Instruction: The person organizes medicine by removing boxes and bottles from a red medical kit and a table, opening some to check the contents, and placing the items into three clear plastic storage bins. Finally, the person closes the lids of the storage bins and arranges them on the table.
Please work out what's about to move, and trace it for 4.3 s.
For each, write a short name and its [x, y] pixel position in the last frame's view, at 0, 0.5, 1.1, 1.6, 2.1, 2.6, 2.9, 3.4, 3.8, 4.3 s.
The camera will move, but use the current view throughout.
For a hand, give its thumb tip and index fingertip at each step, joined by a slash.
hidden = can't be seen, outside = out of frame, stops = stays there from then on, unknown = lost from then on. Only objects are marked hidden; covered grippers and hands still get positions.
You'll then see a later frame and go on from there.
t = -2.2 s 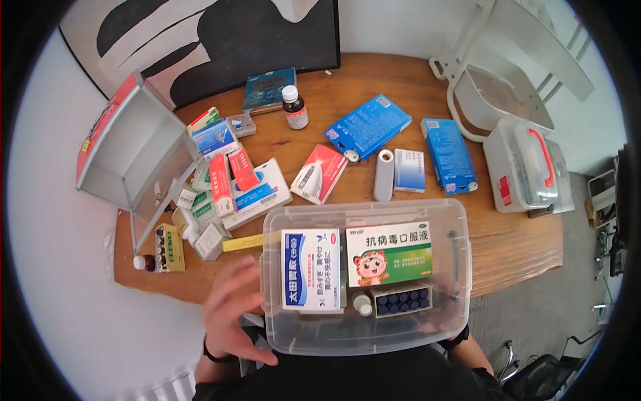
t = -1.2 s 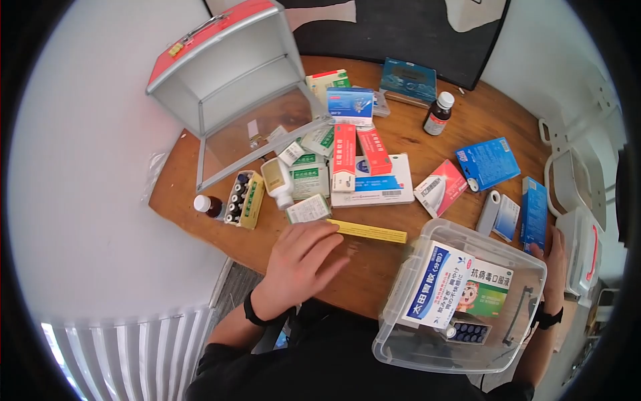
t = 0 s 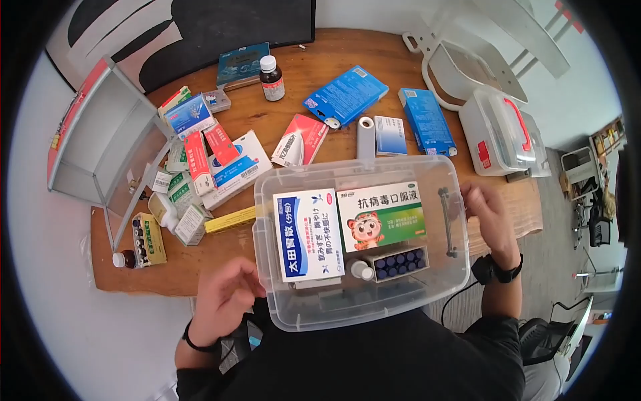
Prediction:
clear plastic storage bin: [362, 244] [363, 249] [355, 257] [346, 256] stops
left hand: [262, 293]/[258, 278] [265, 270]/[273, 279] [236, 287]/[265, 286] [266, 291]/[261, 292] [259, 297]/[252, 297] [98, 251]/[89, 254] [151, 259]/[131, 261] [159, 253]/[142, 254] [135, 264]/[121, 267] [183, 230]/[173, 225]
right hand: [470, 180]/[455, 199] [448, 228]/[442, 242] [429, 129]/[437, 123] [372, 105]/[373, 88] [365, 119]/[357, 98] [468, 211]/[466, 181] [474, 206]/[475, 191] [466, 220]/[470, 202] [466, 216]/[468, 200] [468, 225]/[471, 208]

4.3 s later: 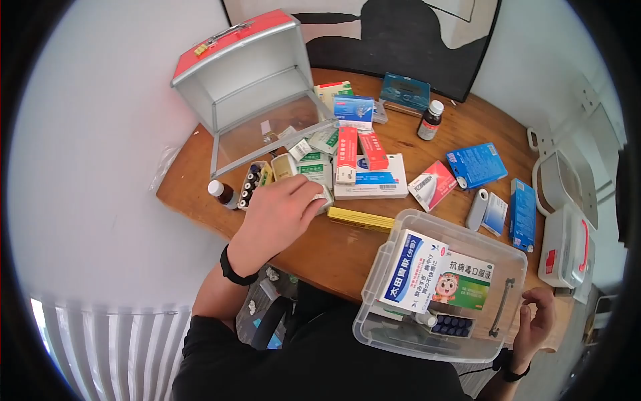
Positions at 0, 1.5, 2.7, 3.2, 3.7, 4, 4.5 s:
clear plastic storage bin: [441, 288] [434, 301] [418, 297] [421, 289] stops
white and blue Ohta's Isan box: [414, 271] [414, 271] [414, 271] [414, 271] [419, 269] [453, 287] [485, 294]
small white box with green edges: [322, 197] [322, 197] [330, 222] hidden hidden hidden hidden
left hand: [320, 202]/[315, 193] [298, 210]/[296, 193] [313, 236]/[322, 203] [388, 308]/[424, 248] [397, 302]/[447, 242] [432, 307]/[490, 277] [465, 303]/[518, 276]
right hand: [523, 306]/[530, 295] [471, 324]/[470, 326] [477, 320]/[485, 313] [478, 317]/[484, 318] [482, 314]/[486, 324] stops

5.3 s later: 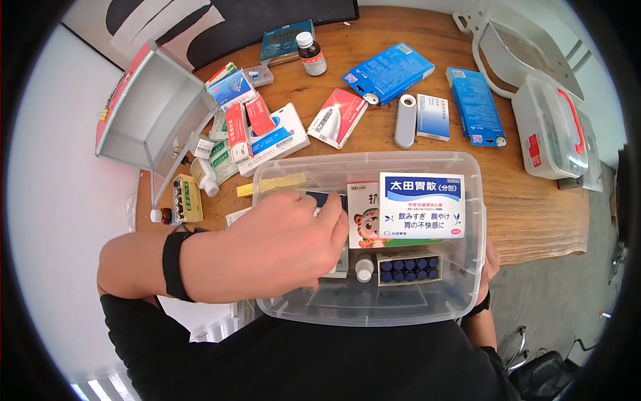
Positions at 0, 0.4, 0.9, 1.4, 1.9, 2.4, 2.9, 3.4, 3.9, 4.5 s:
clear plastic storage bin: [369, 239] [375, 238] [375, 237] [381, 236] [403, 232] [403, 233] [399, 229] [392, 237] [375, 248] hidden
small white box with green edges: [238, 217] [238, 217] [238, 217] [238, 217] [238, 217] [238, 217] [238, 217] [239, 212] [254, 205] [246, 207]
white and navy box with handwriting: [322, 205] [330, 213] [318, 226] [309, 217] stops
left hand: [300, 281]/[329, 220] [300, 243]/[322, 194] [297, 227]/[323, 201] [203, 199]/[193, 172] [243, 239]/[230, 209] [242, 234]/[233, 206] [251, 199]/[247, 184] [242, 232]/[231, 209] [254, 221]/[246, 194] unknown
right hand: [459, 245]/[466, 237] [457, 247]/[469, 237] [463, 241]/[468, 240] [452, 253]/[464, 239] [457, 262]/[466, 248] [454, 264]/[462, 249] [437, 260]/[443, 243] [443, 264]/[449, 247] [448, 248]/[456, 231] [477, 138]/[491, 112]

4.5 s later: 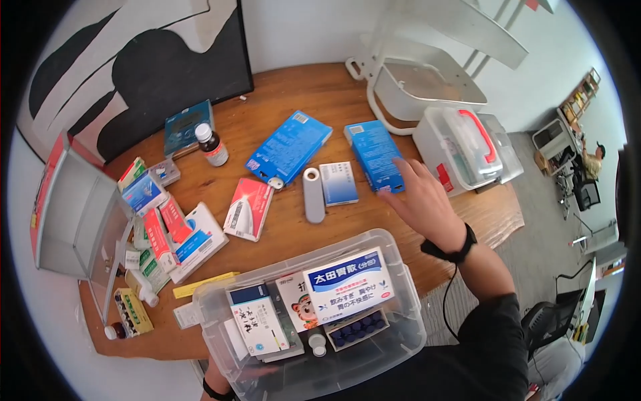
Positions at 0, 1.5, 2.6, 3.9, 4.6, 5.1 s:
clear plastic storage bin: hidden [311, 307] [308, 310] [302, 307] [345, 288] [349, 292]
white and blue Ohta's Isan box: [349, 285] [356, 267] [325, 290] [354, 262] stops
small blue medicine box with white edge: [143, 192] [143, 192] [143, 192] [143, 192] [142, 164] [187, 184]
right hand: [385, 193]/[395, 164] [370, 247]/[363, 223] [347, 316]/[332, 282] [413, 289]/[452, 271] [413, 262]/[419, 250] [409, 270]/[414, 259]

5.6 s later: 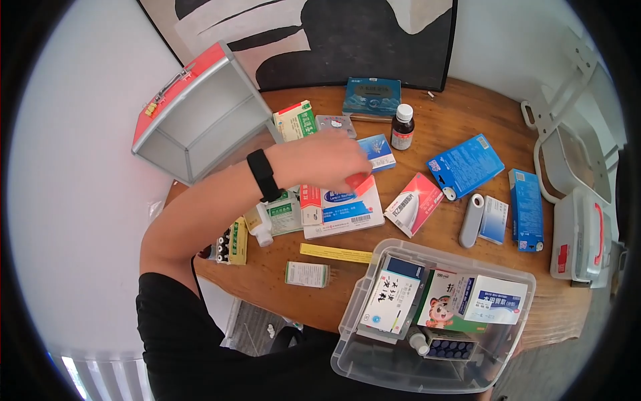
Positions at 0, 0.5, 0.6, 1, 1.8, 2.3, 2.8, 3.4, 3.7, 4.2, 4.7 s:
clear plastic storage bin: [434, 318] [436, 316] [435, 316] [434, 314] [435, 314] [429, 316] [432, 307] [432, 300] [429, 303] [425, 304] [424, 304]
narrow red ointment box: [358, 180] [357, 173] [357, 173] [357, 173] [360, 135] [350, 142] stops
narrow red ointment box with white end: [311, 203] [311, 220] [312, 214] [337, 197] [361, 154] [355, 159] stops
large white box with blue stripe: [343, 210] [343, 210] [343, 210] [343, 210] [343, 210] [350, 208] [354, 192] [334, 173] [349, 198] [406, 282] [558, 210]
left hand: [338, 194]/[356, 176] [317, 223]/[325, 196] [316, 217]/[326, 189] [316, 205]/[330, 186] [345, 175]/[348, 136] [323, 232]/[332, 186] [322, 220]/[342, 163] [305, 218]/[318, 145] [310, 268]/[333, 168] [407, 311]/[452, 315] [366, 332]/[416, 305]
right hand: [489, 326]/[498, 319] [489, 315]/[497, 308] [489, 313]/[497, 305] [493, 306]/[500, 298] [486, 289]/[496, 279] [498, 321]/[509, 315] [493, 324]/[505, 318] [501, 324]/[503, 323] [504, 325]/[502, 333] [505, 321]/[503, 337] [507, 321]/[504, 336]

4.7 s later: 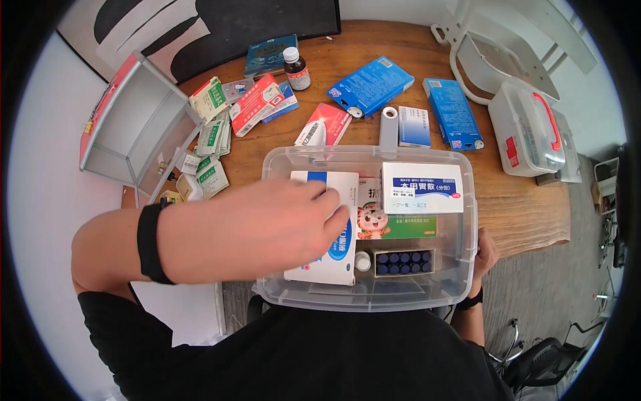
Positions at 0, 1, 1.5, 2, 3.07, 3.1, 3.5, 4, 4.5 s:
clear plastic storage bin: [368, 229] [368, 225] [479, 217] [507, 212] [487, 130] [485, 125] stops
flat blue box with hang tab: [453, 114] [453, 114] [453, 114] [458, 126] [389, 88] stops
left hand: [285, 251]/[330, 212] [277, 235]/[276, 235] [441, 186]/[424, 190] [486, 128]/[479, 124] [360, 156]/[369, 133] [357, 163]/[359, 147] [291, 323]/[299, 294] [174, 270]/[163, 265] [173, 260]/[167, 262]
right hand: [468, 227]/[472, 244] [455, 235]/[449, 242] [543, 256]/[533, 247] [550, 270]/[536, 273] [525, 177]/[510, 192] [524, 172]/[510, 187] [523, 172]/[510, 180] [314, 242]/[326, 230] [322, 105]/[331, 85]

